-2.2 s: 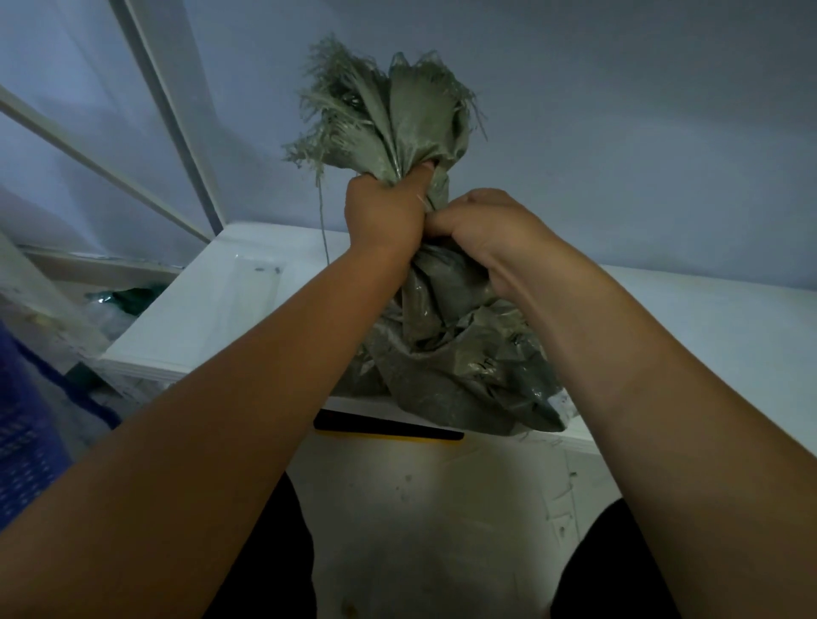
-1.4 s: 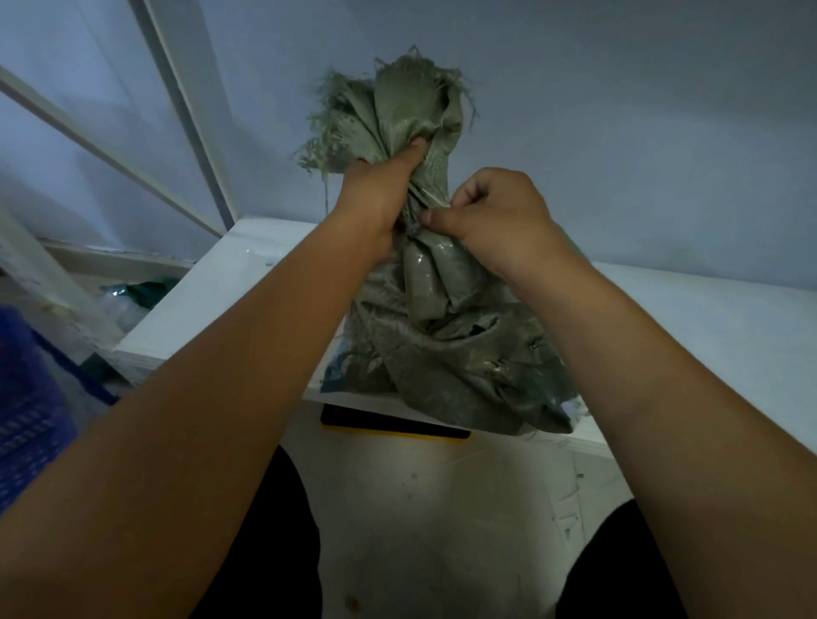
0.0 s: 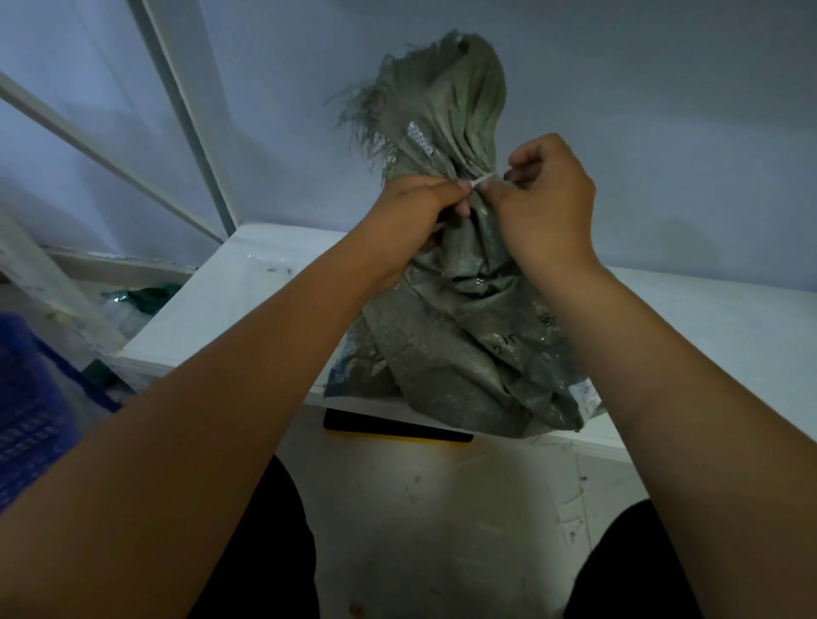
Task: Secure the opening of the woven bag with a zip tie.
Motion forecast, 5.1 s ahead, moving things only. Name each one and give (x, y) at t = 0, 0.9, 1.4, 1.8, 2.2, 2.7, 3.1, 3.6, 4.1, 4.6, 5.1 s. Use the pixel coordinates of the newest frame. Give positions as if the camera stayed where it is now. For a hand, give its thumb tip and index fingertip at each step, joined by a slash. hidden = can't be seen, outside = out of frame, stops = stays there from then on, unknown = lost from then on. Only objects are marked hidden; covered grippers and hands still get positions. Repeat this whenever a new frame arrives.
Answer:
green woven bag: (460, 294) (463, 293) (467, 294) (468, 287) (472, 284) (474, 287) (470, 292) (473, 298) (474, 310) (478, 300) (469, 303)
white zip tie: (480, 181) (466, 188) (469, 199) (476, 191) (475, 187) (486, 190) (477, 208) (487, 204) (480, 201) (473, 199) (463, 204)
left hand: (467, 186)/(469, 214) (456, 192)/(466, 220) (471, 204)/(475, 232) (477, 198)/(484, 225) (463, 194)/(465, 225) (464, 193)/(458, 207) (452, 217)/(446, 246) (477, 209)/(460, 243) (482, 210)/(469, 247) (444, 204)/(453, 228) (455, 209)/(462, 229)
right hand: (489, 176)/(508, 161) (473, 174)/(471, 174) (471, 191)/(481, 178) (481, 181)/(493, 176) (486, 186)/(495, 206) (474, 193)/(504, 178) (462, 217)/(485, 201) (485, 209)/(490, 199) (487, 213)/(474, 236) (489, 180)/(472, 199) (464, 199)/(473, 212)

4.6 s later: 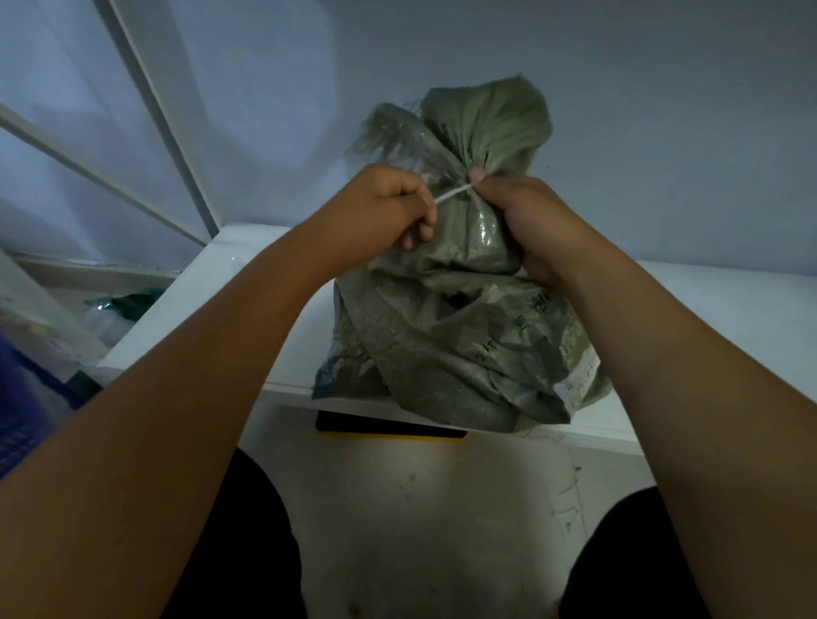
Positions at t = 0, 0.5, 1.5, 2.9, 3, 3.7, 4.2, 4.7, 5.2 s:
green woven bag: (462, 296) (453, 299) (456, 298) (436, 306) (433, 307) (437, 311) (443, 328) stops
white zip tie: (453, 193) (443, 199) hidden (460, 158) (455, 162) (464, 185) (463, 194) (463, 165) (475, 164)
left hand: (423, 199)/(433, 224) (435, 204)/(443, 224) (455, 189)/(442, 218) (413, 169)/(429, 169) (394, 159)/(406, 157) (273, 204)/(288, 200) (434, 244)/(445, 147) (412, 247)/(409, 249) (446, 226)/(449, 244)
right hand: (468, 173)/(453, 193) (444, 193)/(454, 207) (462, 194)/(462, 198) (427, 199)/(425, 207) (426, 196)/(426, 205) (466, 208)/(448, 220) (460, 209)/(446, 222) (438, 200)/(446, 218) (451, 195)/(480, 224)

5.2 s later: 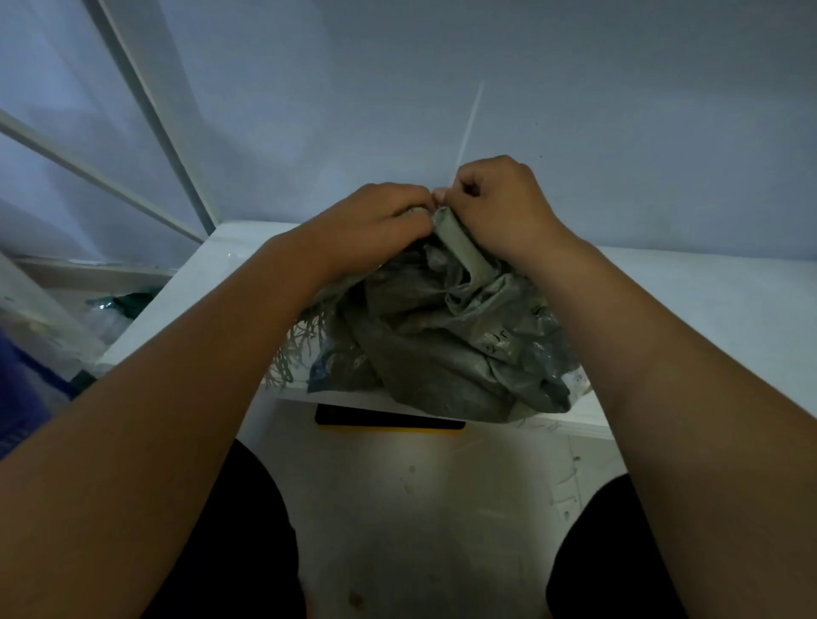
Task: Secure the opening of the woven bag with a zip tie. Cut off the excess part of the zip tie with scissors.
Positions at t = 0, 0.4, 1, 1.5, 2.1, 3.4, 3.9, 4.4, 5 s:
green woven bag: (434, 322) (439, 326) (501, 320) (482, 296) (497, 294) (484, 292) (483, 292) (481, 292) (475, 292)
white zip tie: (461, 153) (498, 162) (581, 206) (669, 274) (693, 290) (673, 281) (668, 276) (660, 276) (653, 273)
black-handled scissors: hidden hidden (644, 368) (644, 368) (644, 368) (663, 398) (627, 402) (636, 406) (641, 392)
left hand: (433, 216)/(437, 234) (463, 221)/(466, 217) (537, 226)/(530, 229) (606, 268)/(610, 275) (623, 275)/(635, 287) (615, 274)/(610, 279) (606, 278)/(607, 283) (611, 274)/(605, 277) (608, 267)/(603, 270)
right hand: (438, 185)/(468, 214) (472, 191)/(493, 231) (673, 249)/(664, 258) (651, 315)/(668, 316) (655, 346)/(669, 348) (626, 386)/(630, 389) (632, 407)/(627, 401) (623, 405)/(638, 408) (651, 409)/(659, 398)

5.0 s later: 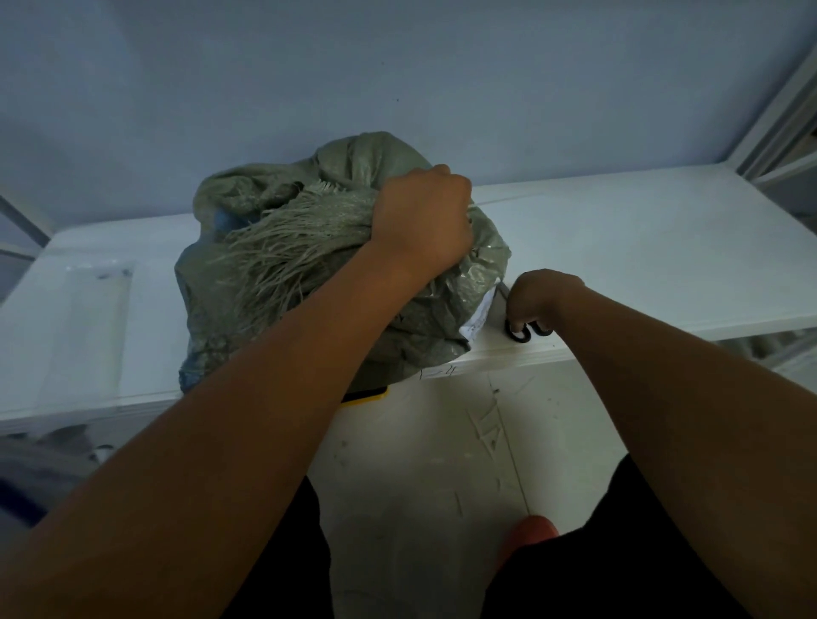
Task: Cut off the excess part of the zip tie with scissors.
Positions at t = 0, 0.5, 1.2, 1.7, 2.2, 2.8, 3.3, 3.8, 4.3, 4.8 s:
green woven bag: (332, 255) (331, 254) (356, 266) (335, 262) (294, 292) (262, 315) (282, 314) (290, 300) (295, 278) (297, 292)
white zip tie: (495, 202) (493, 198) (383, 103) (307, 82) (250, 17) (181, 85) (225, 115) (265, 97) (249, 86) (261, 170)
black-handled scissors: (517, 319) (515, 299) (467, 151) (389, 92) (252, 71) (170, 139) (218, 149) (243, 133) (288, 92) (251, 96)
left hand: (454, 204)/(452, 207) (450, 202)/(448, 204) (366, 135)/(363, 146) (280, 103)/(265, 133) (245, 66)/(225, 160) (173, 140)/(158, 202) (207, 162)/(206, 218) (234, 142)/(252, 179) (249, 151)/(224, 144) (269, 228)/(254, 226)
right hand: (527, 333)/(530, 321) (525, 313)/(524, 307) (461, 182)/(469, 188) (384, 131)/(387, 146) (263, 147)/(293, 165) (224, 179)/(235, 180) (261, 204)/(277, 201) (281, 196)/(290, 206) (302, 155)/(332, 163) (269, 156)/(291, 145)

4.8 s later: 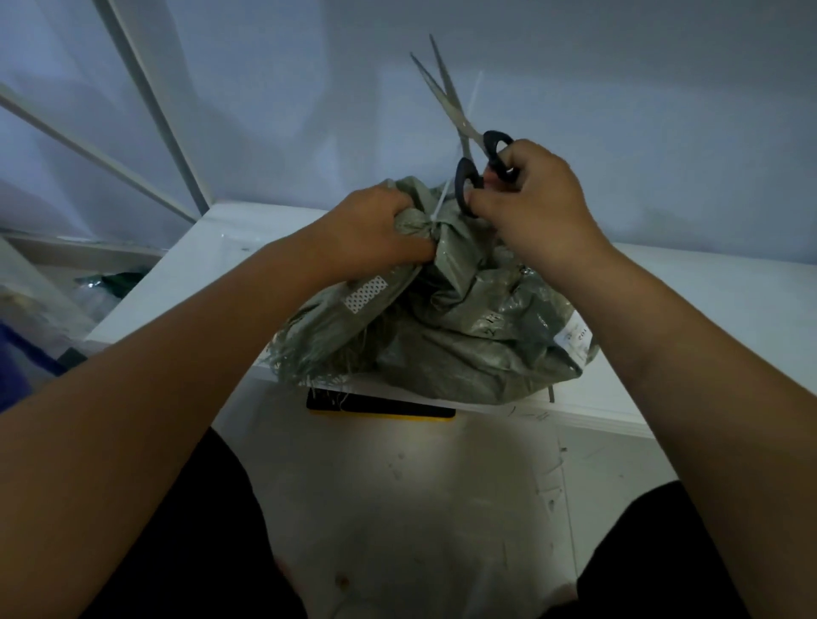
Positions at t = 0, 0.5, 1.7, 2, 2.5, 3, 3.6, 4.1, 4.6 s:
white zip tie: (444, 194) hidden (446, 180) (411, 168) (410, 98) (455, 140) (470, 159) (473, 145) (490, 168)
black-handled scissors: (466, 133) (496, 84) (511, 129) (497, 132) (437, 161) (421, 174) (435, 173) (436, 171) (457, 181)
left hand: (436, 245)/(419, 240) (443, 203)/(442, 202) (483, 259)/(468, 203) (449, 216)/(426, 199) (389, 172)/(352, 148) (396, 181)/(371, 157) (389, 192)/(385, 164) (399, 182)/(389, 151) (407, 197)/(409, 164)
right hand: (462, 185)/(485, 179) (460, 156)/(482, 146) (468, 189)/(447, 181) (450, 170)/(452, 182) (412, 163)/(421, 218) (398, 187)/(433, 243) (409, 177)/(440, 244) (403, 182)/(430, 244) (431, 187)/(440, 260)

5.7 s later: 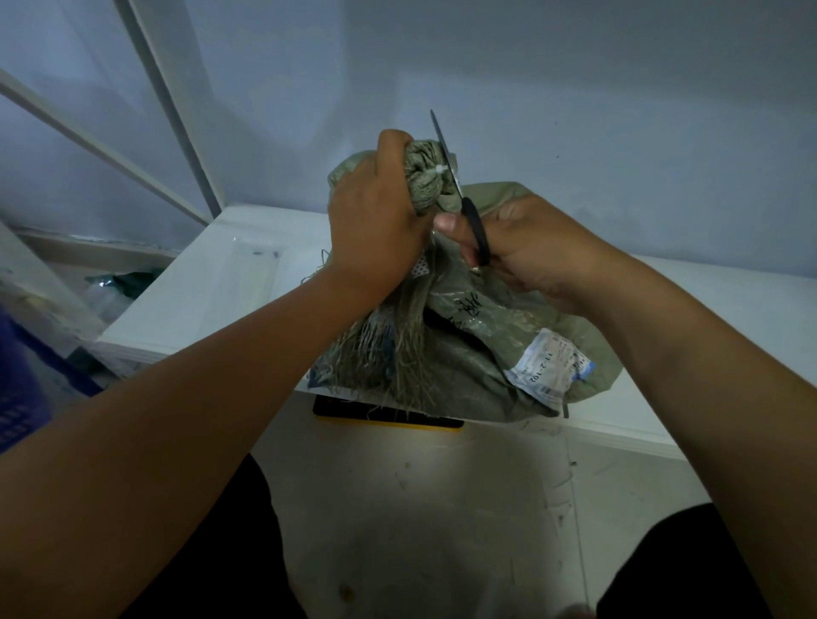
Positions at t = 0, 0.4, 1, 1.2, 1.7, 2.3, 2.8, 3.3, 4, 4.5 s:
white zip tie: (439, 168) (438, 170) (431, 167) (435, 171) (448, 187) (454, 193) (464, 208) (461, 202) (455, 193) hidden
black-handled scissors: (461, 194) (459, 195) (453, 198) (455, 195) (458, 208) (463, 212) (443, 196) (439, 195) (518, 176) (522, 172)
left hand: (428, 189)/(405, 155) (428, 190)/(405, 154) (425, 186)/(401, 159) (425, 190)/(403, 160) (419, 209)/(410, 182) (419, 219)/(420, 193) (439, 230)/(440, 217) (440, 218)/(436, 214) (467, 207)/(447, 154) (485, 218)/(478, 216)
right hand: (436, 210)/(469, 260) (434, 211)/(464, 258) (428, 207)/(451, 271) (429, 198)/(449, 268) (425, 214)/(451, 283) (426, 212)/(451, 286) (411, 206)/(439, 270) (408, 209)/(432, 269) (483, 176)/(502, 241) (492, 190)/(514, 239)

